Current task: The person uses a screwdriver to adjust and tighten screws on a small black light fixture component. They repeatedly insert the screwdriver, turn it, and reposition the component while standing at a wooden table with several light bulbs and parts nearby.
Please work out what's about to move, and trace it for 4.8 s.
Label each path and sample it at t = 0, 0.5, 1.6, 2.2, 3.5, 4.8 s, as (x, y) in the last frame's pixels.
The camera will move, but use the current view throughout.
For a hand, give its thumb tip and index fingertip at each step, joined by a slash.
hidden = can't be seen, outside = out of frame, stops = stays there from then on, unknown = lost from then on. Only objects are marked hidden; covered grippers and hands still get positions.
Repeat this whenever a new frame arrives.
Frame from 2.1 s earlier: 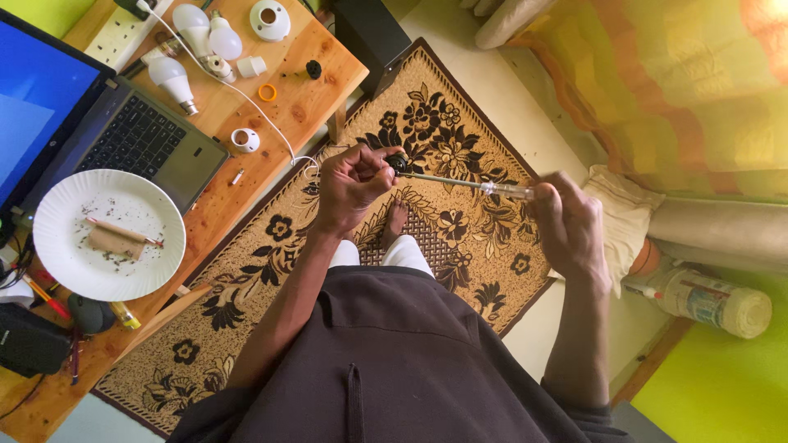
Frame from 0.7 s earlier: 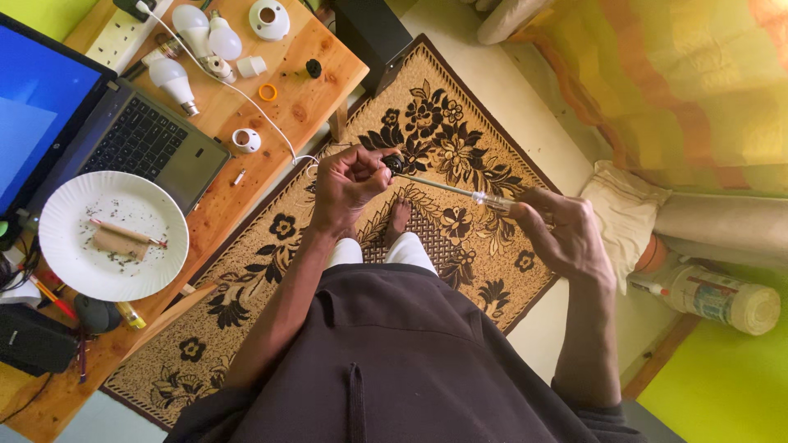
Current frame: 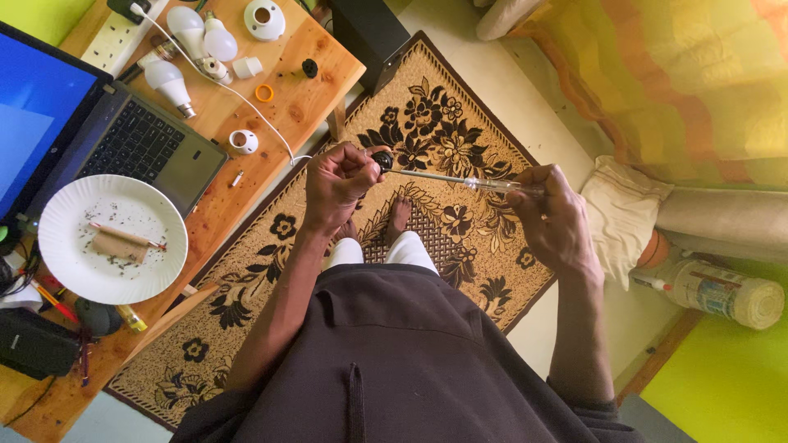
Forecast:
clear-handled screwdriver: (465, 181) (466, 186) (465, 190) (463, 200) (455, 214) (516, 206)
small black lamp socket insert: (382, 160) (384, 156) (384, 163) (384, 160) (386, 158) (399, 159)
left hand: (377, 167)/(370, 170) (378, 166)/(371, 166) (378, 171)/(371, 172) (378, 170)/(373, 168) (378, 169)/(367, 174) (383, 160)/(387, 160)
right hand: (514, 191)/(524, 181) (511, 196)/(515, 202) (503, 204)/(511, 189) (506, 209)/(506, 216) (486, 232)/(487, 249) (557, 215)/(540, 232)

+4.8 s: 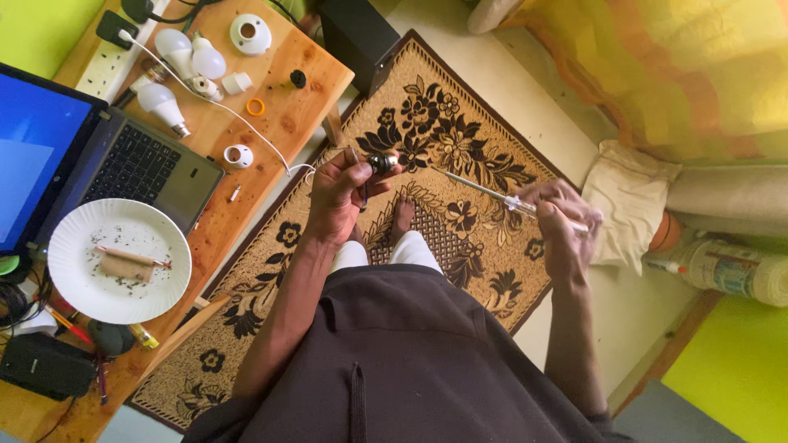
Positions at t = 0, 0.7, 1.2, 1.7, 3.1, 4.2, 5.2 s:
clear-handled screwdriver: (505, 199) (457, 199) (441, 206) (439, 214) (454, 207) (447, 216) (440, 224)
small black lamp socket insert: (383, 162) (425, 174) (441, 165) (443, 167) (440, 174) (445, 177) (447, 177)
left hand: (367, 165)/(372, 165) (414, 183)/(418, 176) (426, 162)/(417, 140) (434, 173)/(439, 154) (426, 175)/(424, 170) (437, 177)/(434, 173) (441, 184)/(441, 171)
right hand: (545, 206)/(532, 224) (445, 169)/(432, 167) (462, 171)/(444, 176) (461, 174)/(432, 175) (454, 181)/(450, 162) (465, 177)/(446, 167) (468, 179)/(440, 183)

